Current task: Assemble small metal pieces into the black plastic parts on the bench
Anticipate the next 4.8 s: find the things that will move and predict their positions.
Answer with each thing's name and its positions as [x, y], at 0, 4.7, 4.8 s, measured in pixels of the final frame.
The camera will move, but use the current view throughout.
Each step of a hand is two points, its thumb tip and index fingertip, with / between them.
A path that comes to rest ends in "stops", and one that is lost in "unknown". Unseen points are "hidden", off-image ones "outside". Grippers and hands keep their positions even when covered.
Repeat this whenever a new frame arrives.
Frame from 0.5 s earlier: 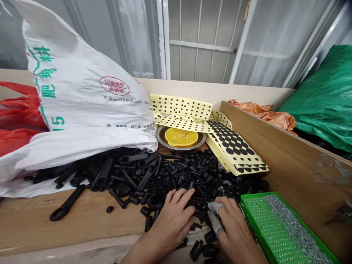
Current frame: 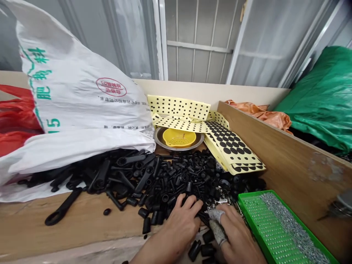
left hand: [200, 224]/[197, 228] outside/[217, 261] outside/[212, 253]
right hand: [232, 240]/[213, 220] [226, 260]/outside [225, 258]/outside

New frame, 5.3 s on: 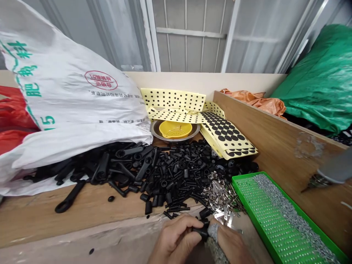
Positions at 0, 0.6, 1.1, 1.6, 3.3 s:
black plastic sleeve part: [202, 232] [202, 235] [203, 236] [201, 238] [197, 241]
left hand: [200, 232]/[206, 232] [199, 242]/[206, 237] [200, 237]/[206, 239] [198, 242]/[205, 238] [197, 246]/[199, 241]
right hand: [211, 231]/[204, 241] [208, 242]/[202, 247] [213, 239]/[203, 241] [205, 246]/[200, 238] [212, 241]/[206, 251]

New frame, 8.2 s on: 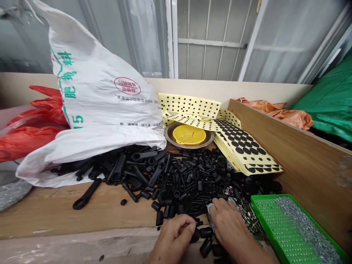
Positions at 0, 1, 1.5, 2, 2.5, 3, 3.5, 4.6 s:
black plastic sleeve part: hidden [221, 230] [220, 232] [217, 240] [217, 255] [217, 255] [216, 256] outside
left hand: [194, 224]/[196, 235] [219, 225]/[222, 237] [219, 225]/[215, 237] [216, 231]/[219, 234] [215, 246]/[218, 249] [219, 261]/[224, 258] [216, 257]/[217, 257] outside
right hand: [221, 217]/[211, 217] [233, 239]/[218, 217] [246, 249]/[232, 245] [237, 252]/[225, 246] [238, 253]/[230, 263] [227, 263]/outside outside outside

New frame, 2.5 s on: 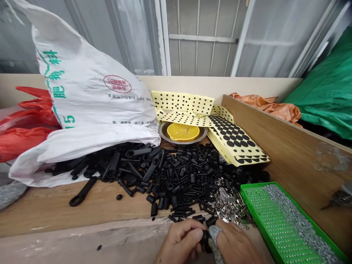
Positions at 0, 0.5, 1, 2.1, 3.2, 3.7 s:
black plastic sleeve part: [205, 238] [206, 238] [205, 239] [204, 247] hidden hidden
left hand: [203, 229]/[207, 233] [205, 242]/[211, 239] [204, 239]/[205, 239] [204, 253]/[210, 244] [194, 220]/[200, 225] [197, 210]/[200, 218]
right hand: [224, 234]/[217, 245] [215, 245]/[208, 251] [218, 247]/[210, 250] [212, 253]/[210, 258] [236, 234]/[218, 217] [234, 233]/[218, 219]

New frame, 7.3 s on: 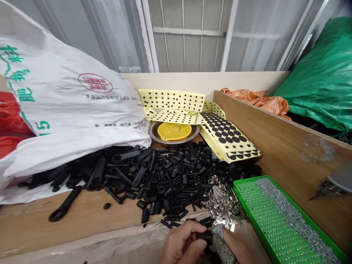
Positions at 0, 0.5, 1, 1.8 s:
black plastic sleeve part: [205, 236] [202, 236] [203, 219] hidden
left hand: [205, 242]/[208, 236] [201, 236]/[203, 234] [202, 222]/[207, 220] [193, 186]/[200, 186]

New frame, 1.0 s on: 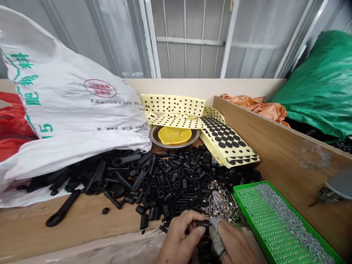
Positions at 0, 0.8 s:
left hand: [202, 228]/[207, 227] [193, 191]/[200, 191]
right hand: [231, 247]/[215, 236] [214, 211]/[203, 202]

